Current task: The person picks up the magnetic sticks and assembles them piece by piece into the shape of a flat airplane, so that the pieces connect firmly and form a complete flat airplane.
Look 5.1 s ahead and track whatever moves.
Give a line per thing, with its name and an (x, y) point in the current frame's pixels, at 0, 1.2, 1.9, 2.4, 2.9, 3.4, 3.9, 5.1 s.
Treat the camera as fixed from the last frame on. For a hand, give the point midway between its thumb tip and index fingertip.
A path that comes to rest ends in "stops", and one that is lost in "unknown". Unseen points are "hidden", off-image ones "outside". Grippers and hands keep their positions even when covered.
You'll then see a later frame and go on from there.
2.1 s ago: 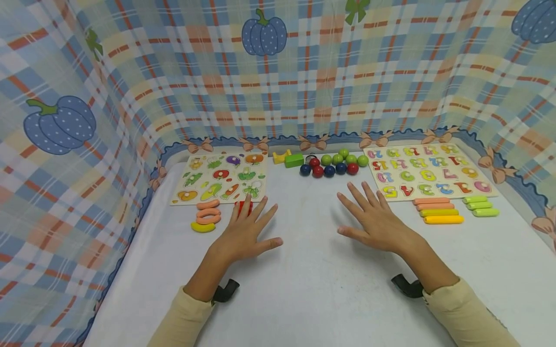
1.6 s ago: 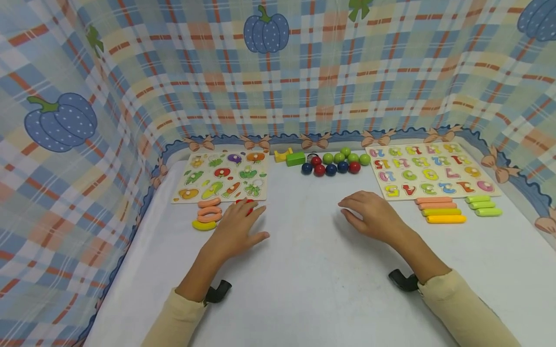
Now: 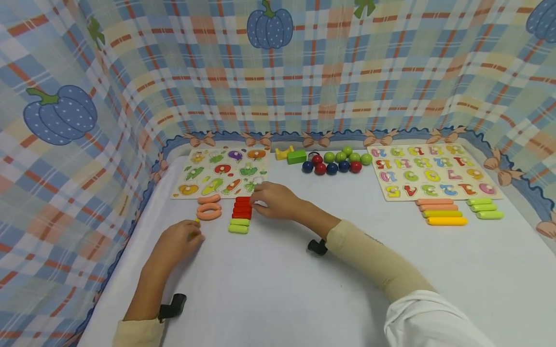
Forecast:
yellow curved magnetic stick: (197, 222) (190, 246) (194, 261) (193, 260) (193, 259) (220, 260) (249, 258) (283, 238)
pink curved magnetic stick: (209, 216) (200, 230) hidden hidden hidden (235, 235) (258, 241) (283, 213)
pink curved magnetic stick: (209, 207) (209, 207) (184, 221) (189, 218) (190, 204) stops
left hand: (206, 235) (201, 248) (206, 266) (207, 265) (207, 265) (231, 266) (257, 264) (283, 235)
right hand: (255, 206) (206, 231) (198, 238) (201, 222) (201, 220) (234, 237) (259, 240) (295, 207)

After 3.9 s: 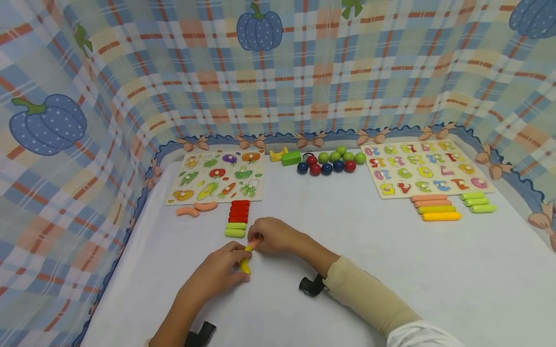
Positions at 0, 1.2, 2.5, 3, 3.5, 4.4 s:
yellow curved magnetic stick: (245, 261) (279, 240) hidden (273, 237) stops
pink curved magnetic stick: (254, 244) (277, 215) (272, 213) stops
short lime-green magnetic stick: (236, 226) (236, 226) (236, 226) (236, 226) (263, 217) (301, 204)
left hand: (254, 267) (279, 237) unknown
right hand: (255, 242) (291, 208) (268, 190) (242, 226) (240, 240) (306, 206)

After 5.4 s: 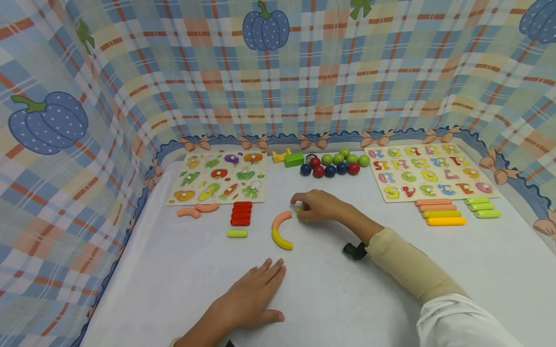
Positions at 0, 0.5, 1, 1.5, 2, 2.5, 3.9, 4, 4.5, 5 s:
short lime-green magnetic stick: (237, 233) (237, 233) (237, 233) (237, 233) (235, 245) (275, 236) (302, 243) stops
right hand: (297, 210) (305, 211) (299, 212) (257, 226) (243, 245) (278, 239) (303, 238) (305, 242) (307, 248) (304, 242)

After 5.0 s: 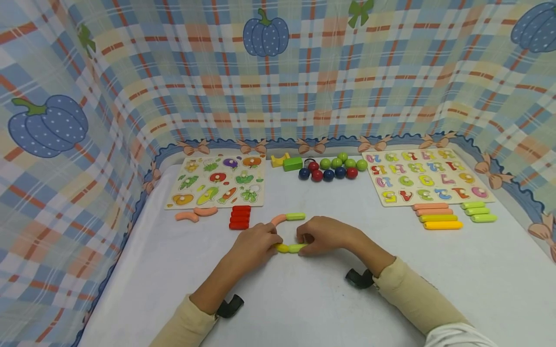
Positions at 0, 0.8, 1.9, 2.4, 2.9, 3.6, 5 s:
dark blue magnetic ball: (328, 175) (325, 173) (312, 211) stops
red magnetic ball: (316, 176) (316, 176) (316, 176) (316, 176) (315, 174) hidden (311, 247)
left hand: (283, 246) (299, 229) unknown
right hand: (303, 246) (321, 173) (309, 216) (302, 215) (308, 180) (320, 183) (305, 252)

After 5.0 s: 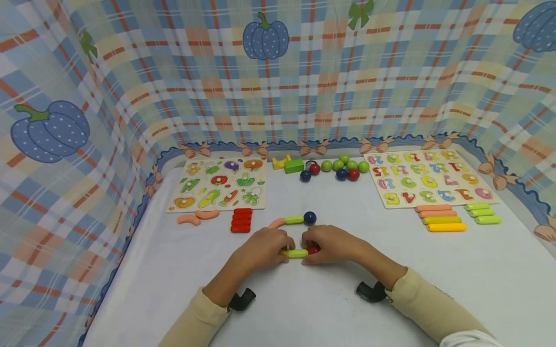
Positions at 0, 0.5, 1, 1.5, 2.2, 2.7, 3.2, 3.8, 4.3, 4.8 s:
yellow curved magnetic stick: (284, 253) (280, 251) (279, 254) (264, 243) stops
short red magnetic stick: (243, 211) (243, 211) (243, 211) (243, 211) (242, 211) (252, 205) (298, 202) (304, 206) (303, 206) hidden
left hand: (294, 254) (291, 253) (288, 253) (283, 266) stops
right hand: (306, 255) (304, 254) (308, 243) (292, 210) (244, 210) (256, 211) (296, 195) (304, 197) (301, 195) (252, 211)

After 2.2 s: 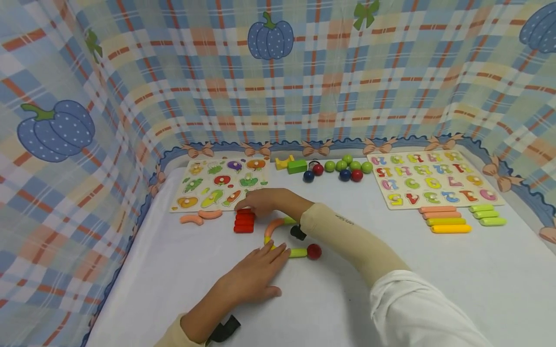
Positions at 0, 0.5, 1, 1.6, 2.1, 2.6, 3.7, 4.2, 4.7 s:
short red magnetic stick: (246, 211) (256, 205) (302, 203) (308, 206) (307, 207) hidden (308, 208) stops
short red magnetic stick: (245, 217) (245, 217) (245, 217) (245, 217) (245, 217) (245, 217) (287, 207) (321, 240) (322, 277)
right hand: (247, 211) (259, 211) (299, 195) (307, 197) (304, 196) (255, 211) (282, 206) (316, 226) (314, 255)

